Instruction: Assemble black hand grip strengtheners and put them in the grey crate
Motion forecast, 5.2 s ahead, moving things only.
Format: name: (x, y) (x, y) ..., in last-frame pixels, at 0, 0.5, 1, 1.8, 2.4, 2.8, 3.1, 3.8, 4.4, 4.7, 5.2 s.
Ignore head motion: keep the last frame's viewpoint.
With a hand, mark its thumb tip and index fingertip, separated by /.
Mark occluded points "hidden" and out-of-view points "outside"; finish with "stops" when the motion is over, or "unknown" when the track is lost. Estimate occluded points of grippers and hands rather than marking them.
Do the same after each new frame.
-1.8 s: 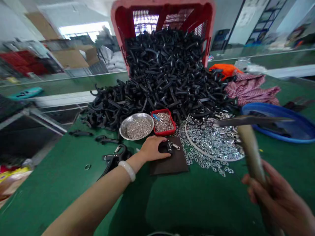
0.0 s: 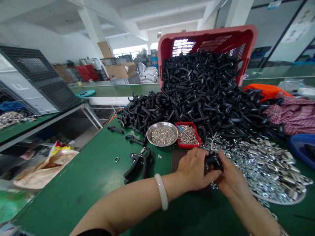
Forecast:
black hand grip strengthener with spring: (213, 162) (207, 169) (208, 167) (207, 169) (210, 165) (204, 171) (203, 172) (196, 162) (198, 171) (195, 165) (193, 168)
black plastic handle: hidden hidden (153, 129) (196, 175) (204, 159) (191, 187) (191, 186) (197, 157) (195, 155) (195, 154) (190, 157)
left hand: (221, 173)/(209, 154) (149, 125)/(151, 123) (161, 114)/(156, 112) (197, 144)/(195, 152) (204, 152)/(201, 157) (199, 153)/(199, 165) (202, 157)/(198, 168) (205, 163)/(194, 150) (200, 191)/(202, 157) (196, 163)/(195, 147) (189, 141)/(186, 140)
right hand: (221, 151)/(213, 155) (211, 156)/(210, 159) (211, 156)/(211, 158) (210, 160)/(213, 160) (206, 162)/(207, 161) (200, 164)/(205, 170) (199, 169)/(200, 174) (195, 155)/(191, 158) (196, 139)/(196, 139) (190, 136)/(191, 137) (206, 148)/(202, 148)

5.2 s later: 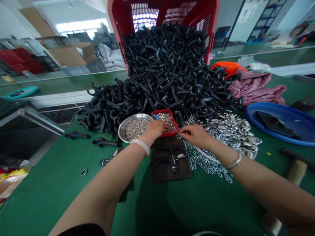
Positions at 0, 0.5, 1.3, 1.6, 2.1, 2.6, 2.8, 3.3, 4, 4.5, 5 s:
black hand grip strengthener with spring: (172, 156) (172, 156) (173, 158) (173, 157) (173, 158) (174, 159) (173, 155) (170, 155) (170, 150) (170, 150) (167, 149)
blue-handled awl: (157, 117) (157, 117) (157, 117) (157, 117) (157, 117) (157, 117) (157, 117) (157, 117) (157, 119) (158, 108) (181, 137)
left hand: (167, 130)/(164, 128) (170, 141)/(172, 142) (170, 150)/(173, 146) (171, 151)/(173, 146) (176, 165)/(172, 154) (176, 173)/(173, 152) (177, 161)/(171, 149) (169, 147)/(161, 146) (172, 160)/(164, 137) stops
right hand: (182, 134)/(179, 134) (192, 153)/(188, 155) (184, 155)/(184, 158) (185, 154)/(185, 157) (185, 154)/(182, 153) (187, 157)/(181, 150) (184, 153)/(181, 148) (177, 146)/(178, 147) (161, 120)/(160, 120) (162, 114)/(161, 109) (174, 140)/(178, 137)

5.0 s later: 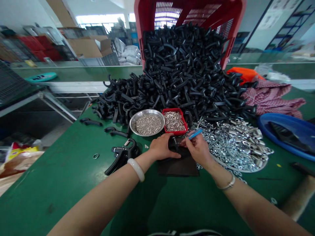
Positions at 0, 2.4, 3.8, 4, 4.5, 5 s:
blue-handled awl: (193, 135) (170, 114) stops
left hand: (181, 157)/(173, 134) (148, 127)/(147, 126) (174, 140)/(175, 141) stops

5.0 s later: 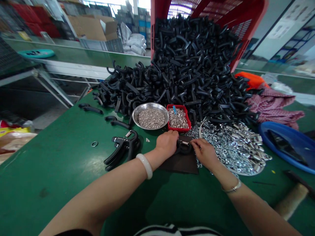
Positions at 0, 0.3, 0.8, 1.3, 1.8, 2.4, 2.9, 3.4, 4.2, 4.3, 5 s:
black hand grip strengthener with spring: (182, 147) (182, 148) (180, 148) (180, 148) (180, 148) (173, 148) (172, 149) stops
left hand: (177, 137)/(176, 138) (177, 137)/(176, 138) (181, 136)/(181, 137) (181, 132)/(179, 134) (177, 133)/(178, 134) (171, 136)/(170, 136) (172, 136)/(172, 136) (173, 138)/(172, 137) stops
right hand: (193, 143)/(191, 144) (193, 144)/(190, 144) (190, 140)/(187, 136) (182, 133)/(181, 134) (183, 136)/(182, 138) (182, 142)/(179, 141) (182, 143)/(181, 142) (182, 147)/(178, 146) (182, 145)/(179, 143) (182, 144)/(180, 143) (181, 145)/(176, 143)

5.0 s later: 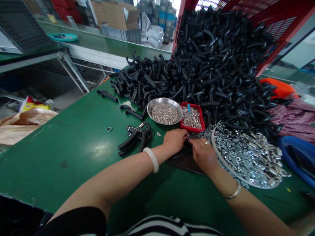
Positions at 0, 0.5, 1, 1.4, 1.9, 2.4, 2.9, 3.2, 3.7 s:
wooden-handled hammer: outside outside outside outside outside outside (258, 184) (261, 177) (264, 174)
black hand grip strengthener with spring: (186, 148) (190, 147) (194, 148) (194, 148) (197, 147) stops
left hand: (187, 137)/(186, 137) (192, 138)/(193, 137) (191, 140)/(191, 140) (191, 142)/(191, 142) (193, 148)/(195, 143) (191, 153)/(195, 145) (188, 151)/(193, 143) stops
right hand: (193, 145)/(188, 142) (197, 151)/(195, 139) (199, 154)/(197, 143) (201, 156)/(197, 145) (260, 180)/(264, 174) outside (255, 209)/(248, 184) (263, 207)/(260, 182) (263, 205)/(254, 178)

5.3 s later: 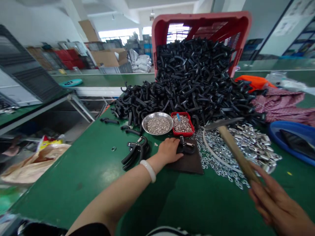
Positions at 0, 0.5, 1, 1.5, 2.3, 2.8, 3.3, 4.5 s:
black hand grip strengthener with spring: (184, 147) (140, 148) (137, 151) (135, 154) stops
small metal spring: hidden hidden hidden hidden hidden hidden (247, 123) (217, 140)
small metal eyelet plate: hidden hidden hidden hidden hidden hidden (207, 138) (212, 143)
left hand: (183, 156)/(179, 141) (145, 155)/(135, 141) unknown

